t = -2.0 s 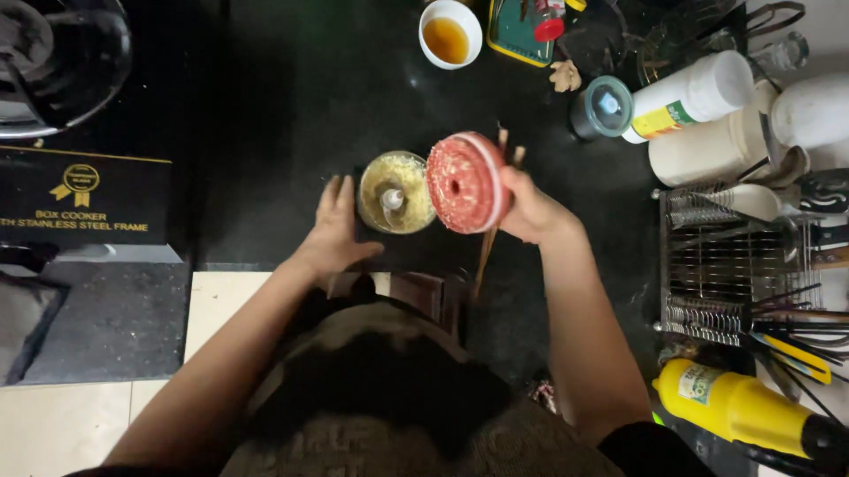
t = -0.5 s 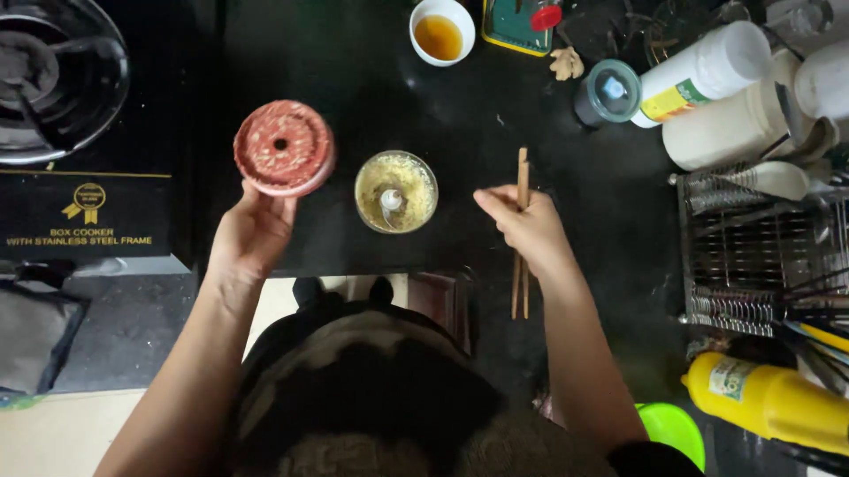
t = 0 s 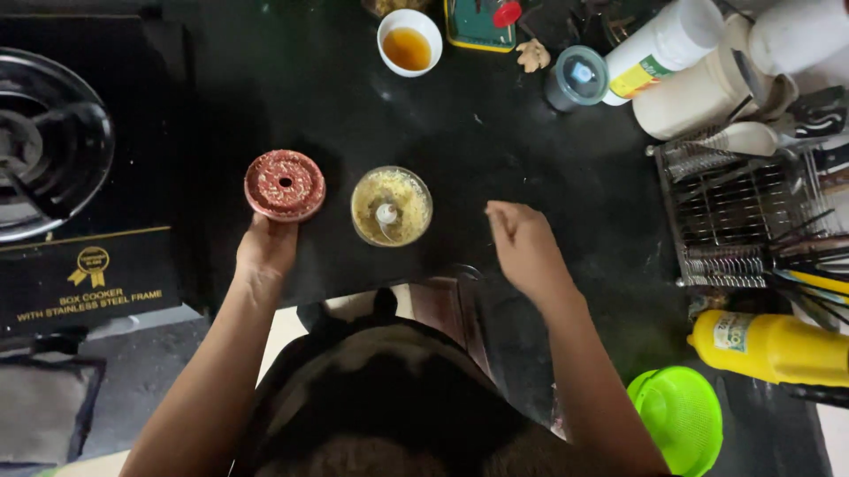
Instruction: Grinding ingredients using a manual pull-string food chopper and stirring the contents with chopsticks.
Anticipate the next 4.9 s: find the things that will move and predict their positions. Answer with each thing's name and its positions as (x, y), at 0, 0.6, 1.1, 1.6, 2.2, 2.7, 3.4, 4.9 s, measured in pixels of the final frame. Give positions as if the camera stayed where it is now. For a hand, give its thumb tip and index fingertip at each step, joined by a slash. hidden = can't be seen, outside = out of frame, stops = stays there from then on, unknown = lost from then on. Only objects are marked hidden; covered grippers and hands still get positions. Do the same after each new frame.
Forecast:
pink round chopper lid: (284, 186) (353, 183) (353, 183) hidden hidden hidden hidden hidden
pair of wooden chopsticks: (476, 212) (419, 189) (384, 220) hidden hidden hidden hidden hidden
left hand: (260, 210)/(267, 196) (306, 252)/(304, 254) (343, 282)/(298, 246) unknown
right hand: (498, 213)/(491, 209) (388, 238)/(393, 196) (436, 286)/(443, 238) (649, 444)/(691, 421) outside outside outside outside

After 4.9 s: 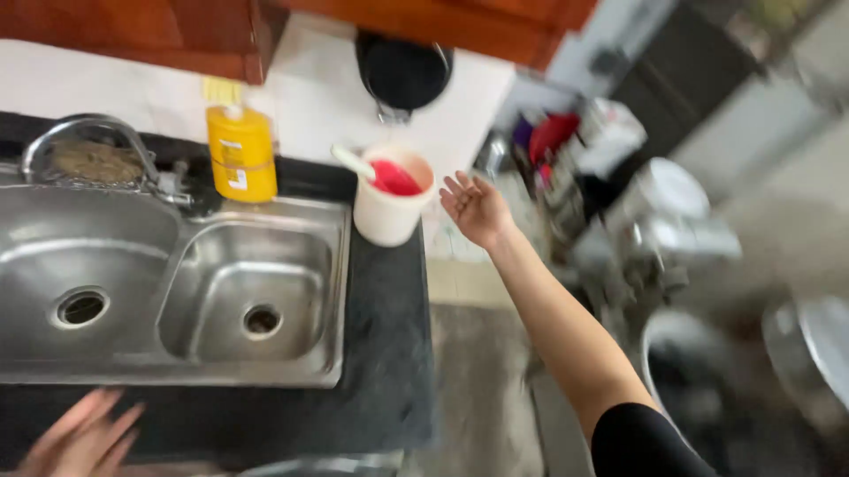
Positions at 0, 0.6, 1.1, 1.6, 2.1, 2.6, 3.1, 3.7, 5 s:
black two-handled pot with steel interior: (403, 66) outside outside outside hidden outside outside outside hidden
right hand: (475, 180)/(460, 181) outside outside outside outside outside outside unknown

